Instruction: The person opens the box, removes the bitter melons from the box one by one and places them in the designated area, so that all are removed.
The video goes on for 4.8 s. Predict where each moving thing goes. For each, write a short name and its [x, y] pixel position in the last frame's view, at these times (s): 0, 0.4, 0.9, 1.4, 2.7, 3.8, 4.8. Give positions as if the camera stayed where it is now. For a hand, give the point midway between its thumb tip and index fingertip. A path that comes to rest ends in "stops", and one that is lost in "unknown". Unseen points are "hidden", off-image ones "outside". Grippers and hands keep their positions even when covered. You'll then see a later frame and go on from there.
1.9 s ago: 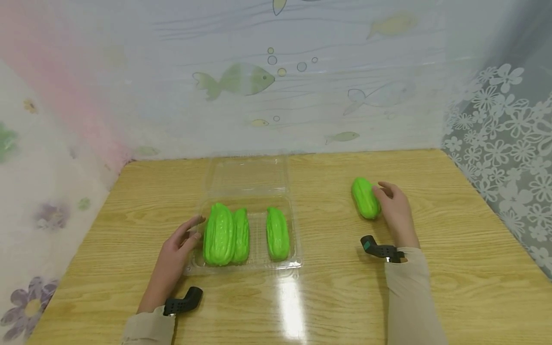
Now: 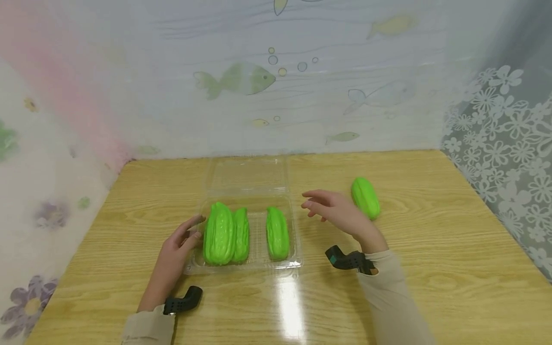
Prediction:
green bitter melon: [277, 233] [277, 233] [277, 233] [277, 239] [272, 232] [275, 206] [300, 178]
right hand: [302, 199] [291, 201] [281, 207] [274, 224] [272, 232] [276, 207] [302, 183]

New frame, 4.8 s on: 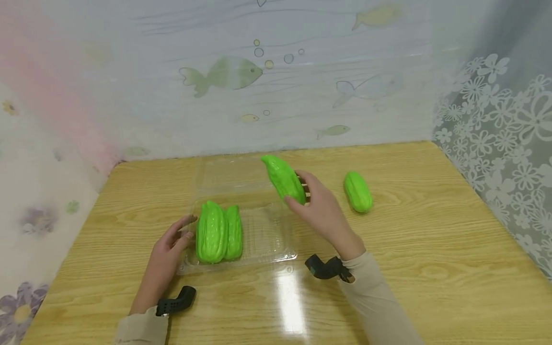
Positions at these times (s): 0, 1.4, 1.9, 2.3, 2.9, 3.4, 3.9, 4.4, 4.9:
green bitter melon: [285, 180] [305, 158] [319, 160] [331, 158] [344, 162] [361, 167] [372, 173] [374, 182] [371, 187]
left hand: [190, 224] [194, 197] [194, 197] [194, 197] [193, 209] [194, 222] stops
right hand: [286, 185] [311, 163] [326, 164] [337, 162] [351, 165] [368, 168] [381, 170] [384, 177] [380, 182]

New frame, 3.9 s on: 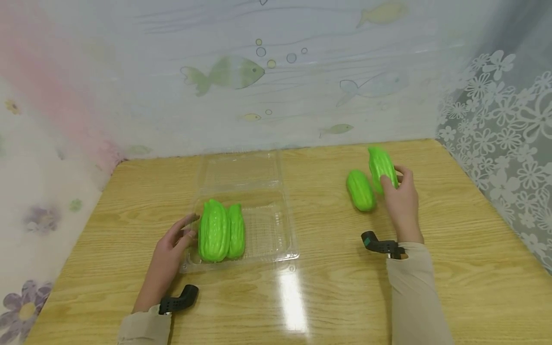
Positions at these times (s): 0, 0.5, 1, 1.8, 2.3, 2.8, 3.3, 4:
green bitter melon: [382, 171] [384, 180] [380, 185] [378, 187] stops
right hand: [389, 168] [392, 175] [387, 180] [384, 180] [388, 171] [350, 164] [305, 173] [260, 196]

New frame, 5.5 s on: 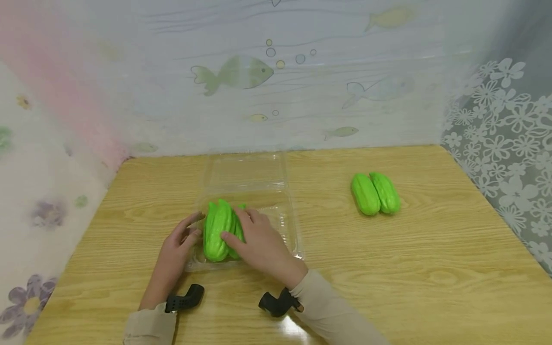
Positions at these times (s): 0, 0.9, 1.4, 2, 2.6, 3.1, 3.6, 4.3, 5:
green bitter melon: [225, 228] [223, 224] [220, 226] [227, 217] [247, 199] [260, 191] [276, 187] [298, 182] [319, 191]
right hand: [226, 218] [212, 218] [221, 224] [229, 214] [247, 194] [261, 183] [278, 177] [301, 173] [322, 182]

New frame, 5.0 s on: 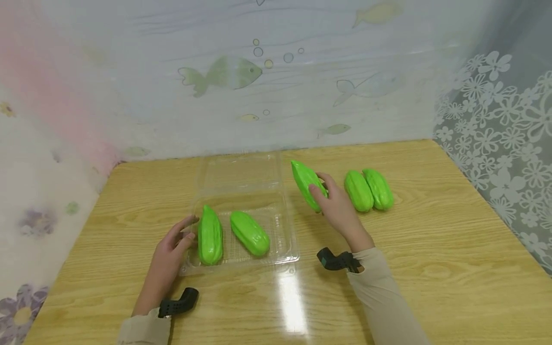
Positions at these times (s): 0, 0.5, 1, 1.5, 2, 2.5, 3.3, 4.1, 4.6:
green bitter melon: [309, 186] [329, 189] [341, 192] [349, 190] [351, 190] [351, 192] [338, 194] stops
left hand: [191, 225] [192, 234] [193, 240] [192, 240] [191, 240] [192, 241] [191, 229] unknown
right hand: [310, 178] [328, 183] [340, 182] [348, 185] [349, 187] [349, 189] [336, 190] [339, 190] [341, 184]

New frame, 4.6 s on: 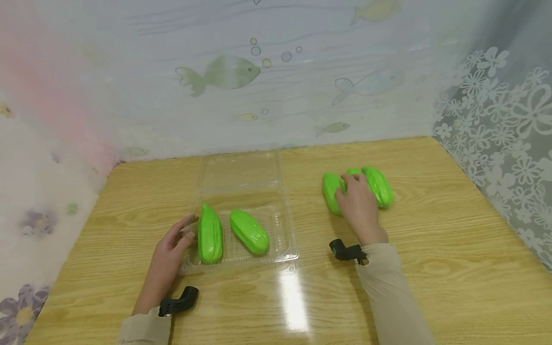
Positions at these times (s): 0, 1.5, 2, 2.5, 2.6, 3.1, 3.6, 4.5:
right hand: [337, 182] [284, 189] [273, 196] [262, 205] [257, 208] [244, 221] [240, 233] [247, 227]

